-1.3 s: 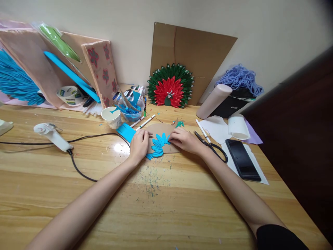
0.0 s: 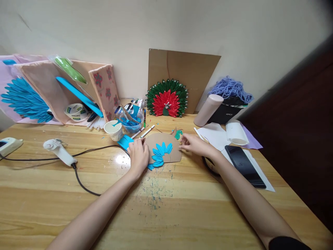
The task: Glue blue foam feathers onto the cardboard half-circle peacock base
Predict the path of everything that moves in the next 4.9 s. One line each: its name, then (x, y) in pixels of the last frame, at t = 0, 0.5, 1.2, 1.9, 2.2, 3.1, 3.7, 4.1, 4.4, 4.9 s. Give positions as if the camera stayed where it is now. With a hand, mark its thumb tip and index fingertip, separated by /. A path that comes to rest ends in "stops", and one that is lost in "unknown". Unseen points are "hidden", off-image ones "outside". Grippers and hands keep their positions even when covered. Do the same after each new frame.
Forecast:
cardboard half-circle base with blue feathers: (163, 148) (164, 145) (168, 134) stops
blue craft sheet: (127, 145) (127, 145) (127, 145) (142, 156) (143, 153) (167, 175) (166, 169) (166, 170) (163, 168) (163, 164)
left hand: (145, 144)/(146, 140) (145, 139)/(144, 134) unknown
right hand: (179, 148)/(180, 145) (178, 147)/(183, 144) (181, 136)/(183, 136) (183, 153)/(180, 153) (205, 141)/(205, 140) (171, 160)/(165, 149) (172, 156)/(166, 151) (169, 157)/(177, 159) (167, 156)/(173, 155) (173, 154)/(172, 149)

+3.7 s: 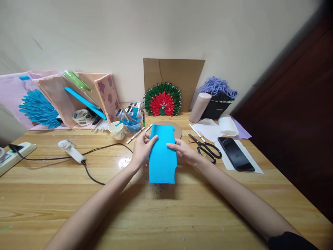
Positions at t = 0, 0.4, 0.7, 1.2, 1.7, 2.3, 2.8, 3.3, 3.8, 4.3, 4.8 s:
white marker pen: (145, 131) (145, 131) (145, 131) (145, 130) (179, 152) (188, 169) (186, 167) (186, 169) (188, 172) (189, 165) (188, 168)
left hand: (159, 137)/(151, 140) (155, 144)/(150, 147) (151, 146)/(148, 142) (139, 137)/(139, 137) (166, 165)/(165, 168) (163, 163)/(166, 165) (163, 164)/(168, 158) (163, 164)/(169, 158) (163, 165)/(169, 158) (163, 165)/(169, 158) (165, 166)/(169, 161)
right hand: (168, 145)/(163, 143) (167, 149)/(173, 150) (165, 149)/(171, 148) (169, 146)/(169, 142) (163, 153)/(162, 154) (174, 166)/(173, 164) (174, 164)/(174, 164) (174, 167)/(174, 166) (177, 173)/(178, 174) (176, 165)/(177, 165) (176, 166)/(177, 166)

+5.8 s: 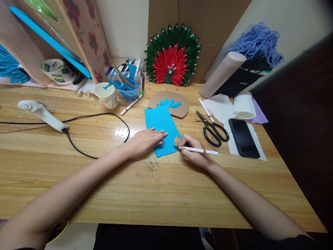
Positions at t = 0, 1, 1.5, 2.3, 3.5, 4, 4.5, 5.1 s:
blue craft sheet: (162, 131) (162, 131) (162, 131) (162, 131) (180, 126) (187, 118) (166, 92) (171, 99)
white marker pen: (197, 150) (198, 147) (193, 156) (138, 101) (139, 93) stops
black scissors: (212, 128) (212, 128) (212, 128) (212, 128) (225, 126) (217, 127) (198, 138) (199, 139)
left hand: (163, 144)/(167, 140) (163, 144)/(161, 141) (165, 149)/(163, 146) (130, 114)/(129, 118) (184, 105)/(179, 113) (186, 95)/(182, 100) (157, 74)/(156, 79) (164, 79)/(163, 83)
right hand: (180, 148)/(184, 149) (180, 144)/(179, 141) (178, 151)/(172, 149) (196, 128)/(194, 125) (212, 124)/(207, 131) (218, 117)/(207, 130) (218, 132)/(184, 149) (221, 136)/(188, 149)

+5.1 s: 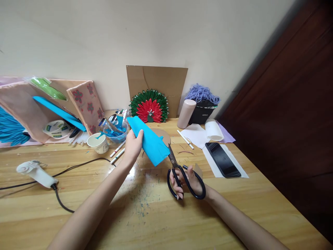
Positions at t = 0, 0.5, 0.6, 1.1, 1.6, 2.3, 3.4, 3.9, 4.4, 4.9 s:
blue craft sheet: (150, 142) (147, 142) (147, 142) (151, 145) (150, 144) (157, 138) (159, 138) (162, 141) (172, 138) (176, 152)
black scissors: (178, 171) (178, 175) (178, 176) (177, 177) (176, 177) (178, 173) (179, 171) (179, 172) (179, 172) (179, 174)
left hand: (143, 129)/(144, 130) (142, 128)/(142, 130) (142, 128)/(142, 130) (148, 131)/(148, 133) (151, 132)/(151, 133) (165, 148)/(165, 148) (164, 149)/(162, 152) (166, 153)/(165, 155) (164, 148)/(162, 151) (163, 143)/(157, 150)
right hand: (192, 166)/(173, 183) (186, 177)/(176, 188) (186, 178)/(175, 189) (189, 178)/(173, 192) (182, 179)/(174, 189) (189, 173)/(173, 185) (187, 168)/(177, 183) (188, 168)/(176, 184) (184, 171)/(177, 183) (189, 174)/(177, 187)

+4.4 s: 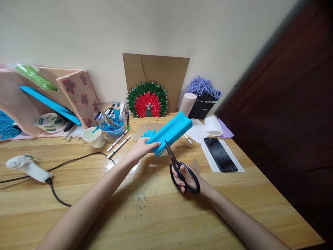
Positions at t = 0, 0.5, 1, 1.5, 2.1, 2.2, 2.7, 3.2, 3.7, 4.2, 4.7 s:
blue craft sheet: (171, 133) (175, 147) (175, 147) (174, 152) (177, 154) (174, 153) (175, 154) (173, 152) (176, 154) (177, 153) (180, 154)
left hand: (162, 143)/(160, 145) (162, 138)/(155, 144) (163, 139)/(160, 144) (159, 136)/(159, 138) (162, 137)/(162, 139) (162, 137)/(162, 139) (164, 139)/(166, 142) (167, 142)/(164, 145) (170, 147)/(168, 151) (170, 146)/(166, 150) (171, 148)/(166, 151)
right hand: (182, 166)/(175, 177) (187, 169)/(174, 181) (188, 170)/(174, 181) (187, 171)/(175, 182) (183, 174)/(174, 183) (182, 175)/(175, 184) (185, 176)/(174, 184) (184, 172)/(174, 181) (191, 171)/(174, 182) (183, 173)/(175, 180) (181, 170)/(176, 177)

